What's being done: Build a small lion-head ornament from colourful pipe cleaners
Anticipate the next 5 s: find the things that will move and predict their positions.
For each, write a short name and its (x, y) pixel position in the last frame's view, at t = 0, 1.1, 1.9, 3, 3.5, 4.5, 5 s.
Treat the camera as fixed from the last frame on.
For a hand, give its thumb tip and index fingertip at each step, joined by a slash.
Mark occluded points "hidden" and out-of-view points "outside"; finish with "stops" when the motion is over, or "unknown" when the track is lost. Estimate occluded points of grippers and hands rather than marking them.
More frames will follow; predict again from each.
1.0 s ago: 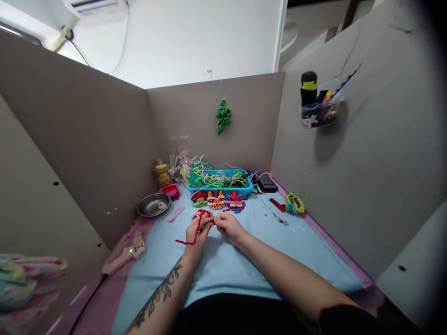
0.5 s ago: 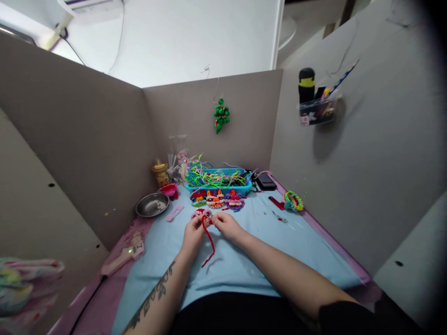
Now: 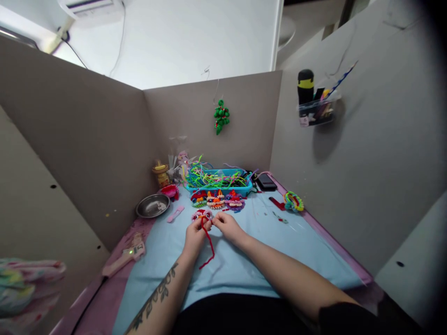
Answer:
red pipe cleaner: (207, 233) (205, 219) (205, 220) (211, 220) stops
right hand: (213, 219)/(218, 225) (213, 219)/(215, 222) (215, 227)/(208, 227) (213, 220)/(214, 224) (211, 220)/(210, 222) (216, 224)/(214, 226) (215, 221)/(212, 222)

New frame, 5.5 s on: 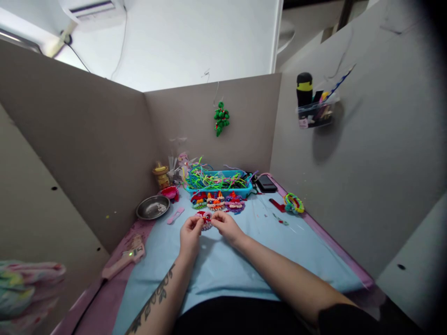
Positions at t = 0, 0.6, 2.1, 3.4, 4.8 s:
left hand: (203, 219)/(202, 220) (204, 219)/(203, 222) (207, 222)/(208, 228) (208, 222)/(208, 227) (204, 219)/(205, 223)
right hand: (210, 220)/(213, 222) (206, 223)/(207, 225) (211, 222)/(212, 223) (216, 222)/(215, 225) (206, 225)/(204, 226)

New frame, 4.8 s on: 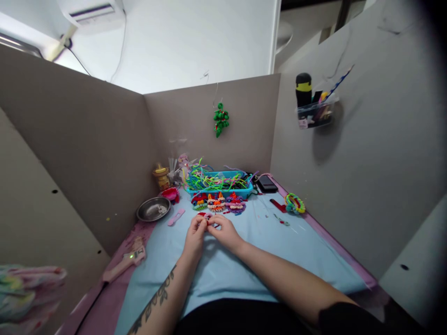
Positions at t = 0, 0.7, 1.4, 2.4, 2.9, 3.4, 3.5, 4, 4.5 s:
red pipe cleaner: (207, 222) (214, 229) (211, 226) (213, 224) (209, 224) (209, 224) (210, 225) (214, 229) (211, 226)
left hand: (205, 220)/(207, 224) (213, 227)/(215, 228) (209, 224)/(211, 229) (212, 225)/(211, 221) (209, 223)/(208, 220) (210, 223)/(209, 221) (211, 224)/(210, 222) (213, 228)/(213, 226) (210, 224)/(208, 222)
right hand: (208, 226)/(205, 227) (217, 232)/(217, 235) (216, 225)/(216, 227) stops

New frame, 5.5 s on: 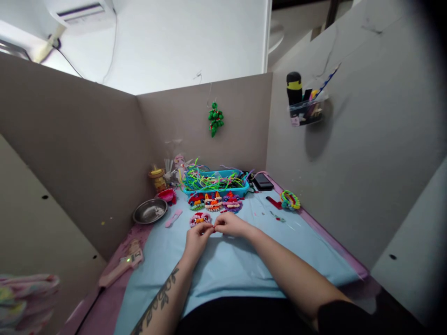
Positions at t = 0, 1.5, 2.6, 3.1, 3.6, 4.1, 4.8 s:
right hand: (216, 229)/(216, 232) (211, 227)/(210, 230) (212, 229)/(210, 231) (212, 227)/(210, 228) (213, 227)/(212, 228) (207, 228)/(212, 228) (209, 226)/(209, 224)

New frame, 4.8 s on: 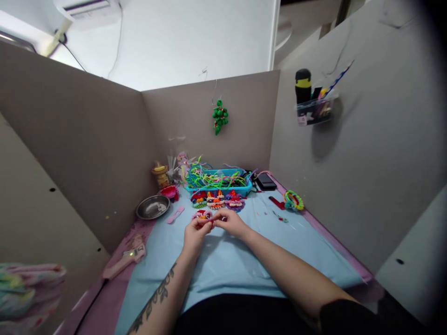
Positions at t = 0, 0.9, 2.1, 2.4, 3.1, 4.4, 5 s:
left hand: (212, 223)/(209, 223) (212, 222)/(210, 220) (210, 222)/(208, 219) (213, 224)/(211, 218) (213, 223)/(212, 228) (213, 224)/(214, 229) (215, 224)/(214, 232)

